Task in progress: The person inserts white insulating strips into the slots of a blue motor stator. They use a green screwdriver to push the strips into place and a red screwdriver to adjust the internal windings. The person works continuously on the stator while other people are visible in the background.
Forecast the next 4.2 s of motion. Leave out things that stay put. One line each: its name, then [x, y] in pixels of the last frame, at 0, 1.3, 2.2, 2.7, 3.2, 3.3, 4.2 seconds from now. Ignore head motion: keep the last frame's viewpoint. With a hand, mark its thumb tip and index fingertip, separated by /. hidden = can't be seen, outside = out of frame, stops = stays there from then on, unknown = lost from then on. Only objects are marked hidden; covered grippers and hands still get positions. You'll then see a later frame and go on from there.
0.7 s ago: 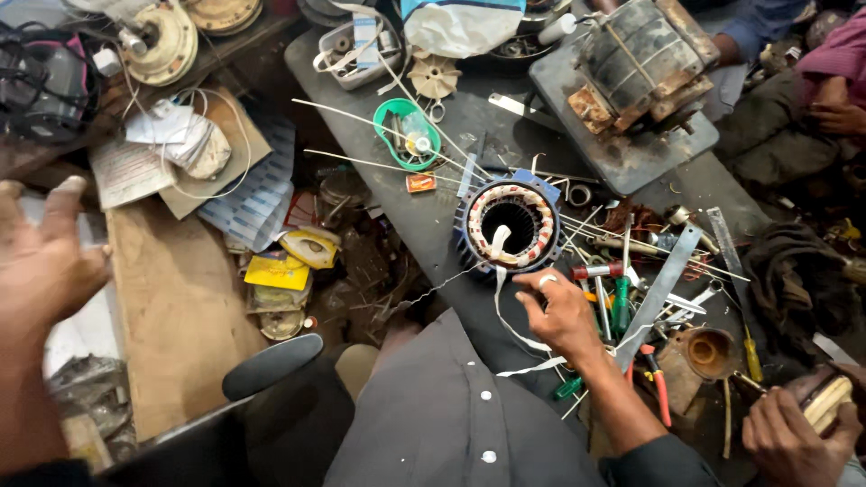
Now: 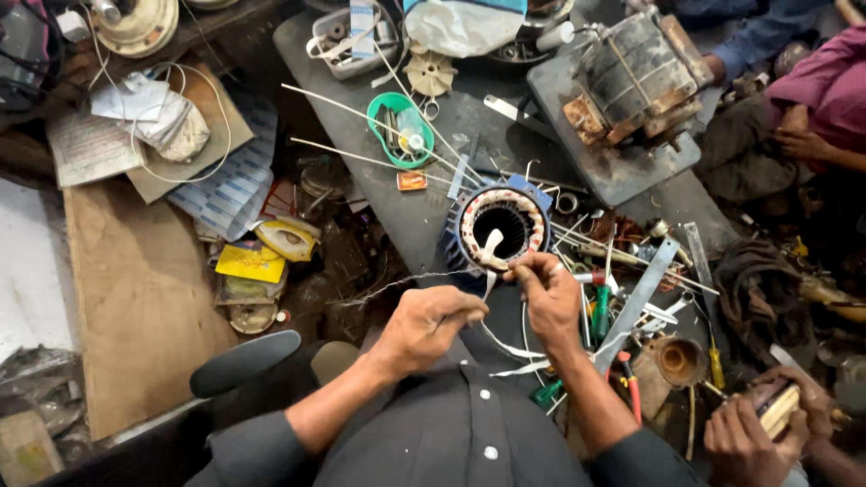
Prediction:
thin white thread: [403, 280] [442, 266] [115, 54] hidden hidden hidden hidden
white cloth binding tape: [492, 337] [505, 328] [509, 295] stops
left hand: [472, 313]/[479, 305] [484, 280]/[488, 271] [173, 96]/[169, 92] outside/[130, 21] outside/[248, 8] [144, 99]/[231, 74] [456, 250]/[448, 224]
right hand: [521, 264]/[518, 259] [538, 264]/[527, 263] [603, 241]/[602, 221] [556, 239]/[553, 220] [263, 176]/[275, 71] [288, 192]/[271, 111] [535, 314]/[543, 295]

